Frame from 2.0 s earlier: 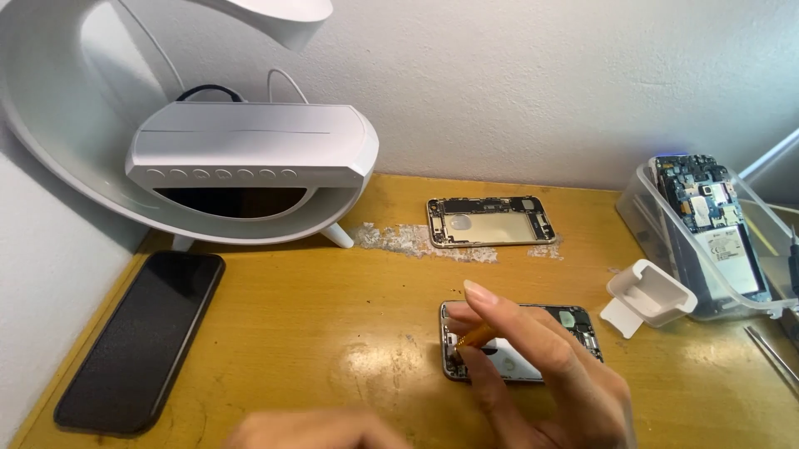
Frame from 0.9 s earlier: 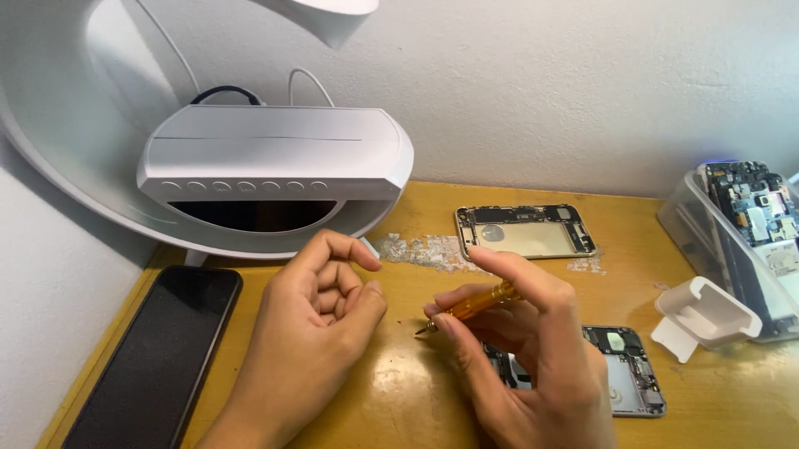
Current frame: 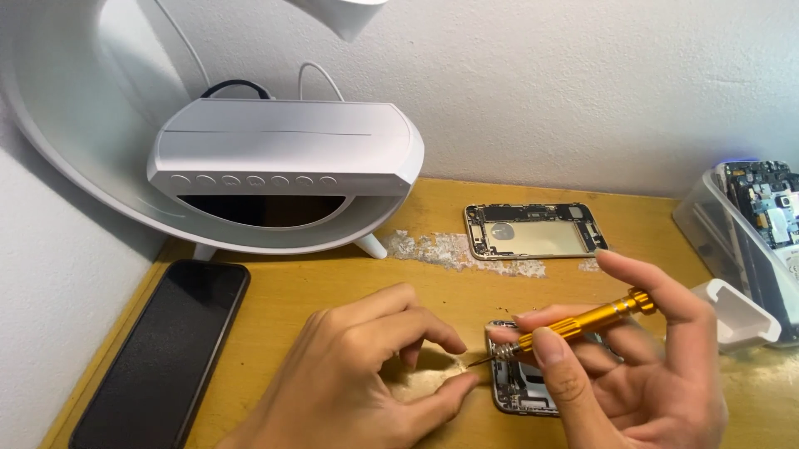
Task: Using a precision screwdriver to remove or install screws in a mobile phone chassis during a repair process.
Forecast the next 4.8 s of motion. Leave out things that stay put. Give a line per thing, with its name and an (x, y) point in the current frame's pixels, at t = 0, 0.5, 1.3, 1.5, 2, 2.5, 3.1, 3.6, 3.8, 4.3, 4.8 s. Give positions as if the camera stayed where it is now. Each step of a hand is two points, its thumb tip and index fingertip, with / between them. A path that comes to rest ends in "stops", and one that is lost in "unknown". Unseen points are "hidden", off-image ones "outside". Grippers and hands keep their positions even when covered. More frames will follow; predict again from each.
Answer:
gold precision screwdriver: (572, 327) (566, 327) (572, 329) (575, 328) (579, 319) (571, 321) (568, 322) (537, 332) (530, 322) (526, 322) (529, 305)
left hand: (475, 377)/(461, 355) (479, 372)/(461, 365) (473, 373)/(465, 368) (473, 377)/(465, 358) (508, 433)/(496, 384) (508, 439)/(499, 389) (507, 436)/(498, 391) (505, 435)/(494, 391) (506, 439)/(488, 397) (504, 435)/(493, 394) (503, 435)/(494, 390)
right hand: (551, 329)/(611, 263) (541, 332)/(596, 263) (536, 338)/(601, 269) (539, 339)/(606, 265) (539, 329)/(614, 264) (533, 324)/(592, 262) (526, 322)/(587, 264) (501, 325)/(547, 274) (520, 311)/(531, 265) (509, 292)/(535, 259) (506, 308)/(532, 250)

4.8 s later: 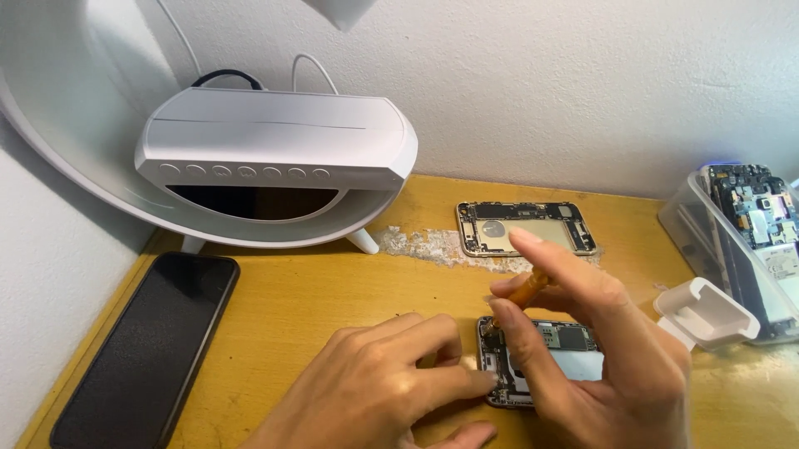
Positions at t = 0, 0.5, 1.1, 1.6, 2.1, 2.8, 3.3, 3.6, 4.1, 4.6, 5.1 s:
gold precision screwdriver: (521, 297) (447, 269) (447, 281) (574, 311) (560, 314) (559, 315) (587, 304) (579, 296) (573, 294) (531, 304) (518, 282)
left hand: (493, 425)/(485, 381) (352, 262)/(355, 246) (357, 265)/(364, 250) (452, 371)/(462, 340) (467, 362)/(458, 354) (466, 361)/(456, 354) (474, 384)/(467, 336) (482, 415)/(488, 370) (472, 415)/(490, 369) (467, 403)/(490, 376) (452, 399)/(485, 385)
right hand: (498, 300)/(524, 242) (418, 284)/(455, 211) (422, 286)/(445, 231) (553, 295)/(605, 246) (537, 301)/(585, 251) (536, 302)/(585, 250) (552, 287)/(615, 242) (547, 285)/(607, 243) (537, 288)/(592, 244) (499, 291)/(527, 247) (495, 263)/(499, 220)

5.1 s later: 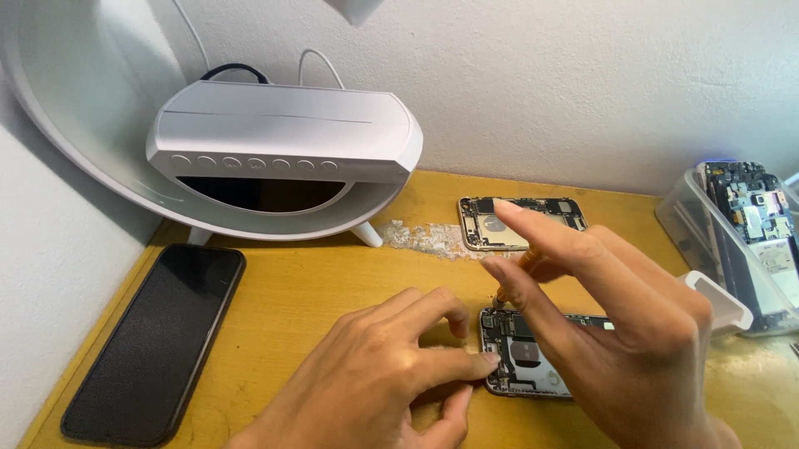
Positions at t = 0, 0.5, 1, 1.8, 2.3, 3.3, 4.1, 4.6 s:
gold precision screwdriver: (524, 272) (544, 278) (554, 277) (536, 276) (508, 275) (507, 275) (518, 277) (514, 262)
right hand: (502, 254)/(506, 211) (532, 260)/(550, 219) (545, 252)/(568, 215) (539, 253)/(547, 205) (507, 257)/(493, 215) (507, 254)/(489, 211) (497, 260)/(493, 230) (492, 279)/(485, 211)

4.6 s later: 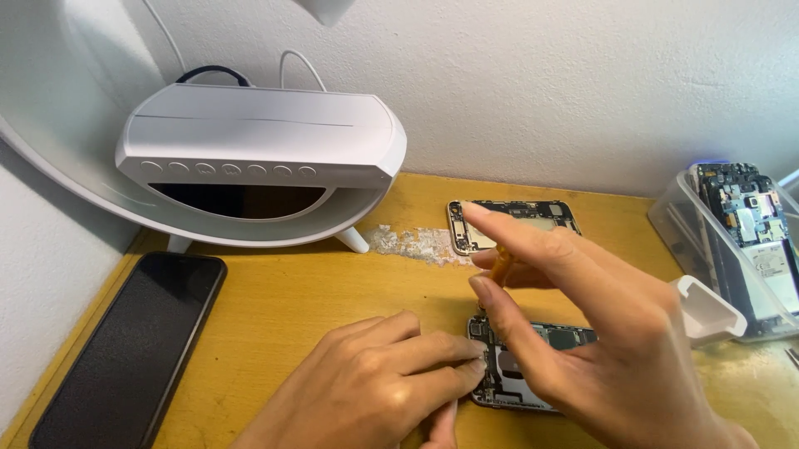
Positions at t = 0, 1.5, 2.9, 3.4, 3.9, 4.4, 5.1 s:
gold precision screwdriver: (501, 269) (535, 300) (535, 300) (533, 301) (532, 301) (533, 301) (575, 313)
left hand: (442, 393)/(475, 373) (446, 336)/(429, 315) (431, 329)/(429, 326) (434, 331)/(429, 326) (434, 329)/(430, 325) (437, 331)/(432, 326) (471, 383)/(457, 357)
right hand: (479, 287)/(471, 216) (490, 296)/(556, 257) (492, 295)/(556, 261) (488, 298)/(552, 263) (488, 298)/(553, 260) (489, 298)/(551, 263) (528, 303)/(593, 268)

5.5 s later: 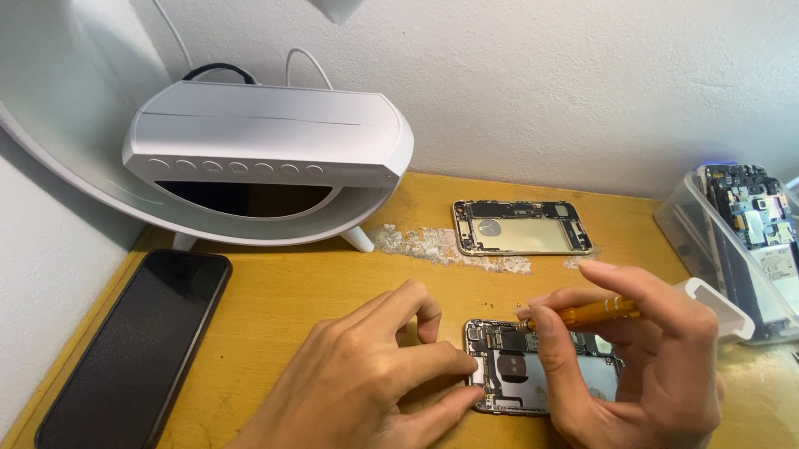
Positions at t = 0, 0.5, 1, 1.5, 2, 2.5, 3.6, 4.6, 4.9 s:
gold precision screwdriver: (581, 314) (574, 313) (565, 311) (549, 303) (551, 306) (557, 305) (551, 312) (566, 304) (562, 307)
right hand: (535, 299)/(595, 270) (528, 302)/(582, 268) (522, 301)/(577, 259) (541, 280)/(564, 225) (554, 293)/(562, 231) (559, 294)/(573, 230) (544, 286)/(571, 227) (562, 286)/(586, 233) (553, 287)/(581, 236)

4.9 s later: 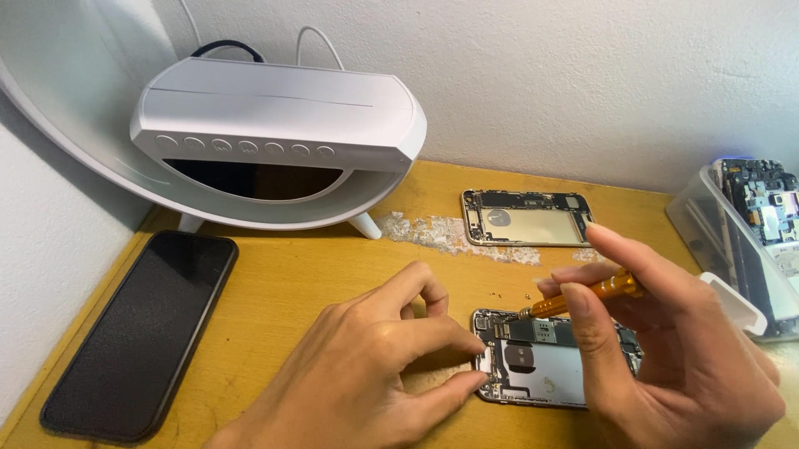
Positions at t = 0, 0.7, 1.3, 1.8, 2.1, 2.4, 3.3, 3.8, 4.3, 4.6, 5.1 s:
gold precision screwdriver: (577, 298) (563, 321) (574, 322) (581, 300) (575, 302) (574, 302) (572, 304) (576, 308) (567, 315) stops
left hand: (477, 380)/(476, 351) (476, 371)/(469, 340) (476, 371)/(467, 343) (478, 371)/(469, 342) (476, 371)/(468, 340) (474, 371)/(469, 342) (475, 373)/(467, 342) (476, 373)/(469, 343) (476, 369)/(469, 343) (468, 365)/(461, 353) (469, 367)/(461, 356)
right hand: (568, 278)/(600, 226) (569, 310)/(593, 243) (579, 310)/(597, 241) (569, 294)/(598, 227) (565, 284)/(595, 234) (568, 278)/(593, 237) (565, 280)/(589, 241) (568, 296)/(597, 241) (571, 292)/(595, 234) (565, 288)/(589, 237) (562, 292)/(587, 237)

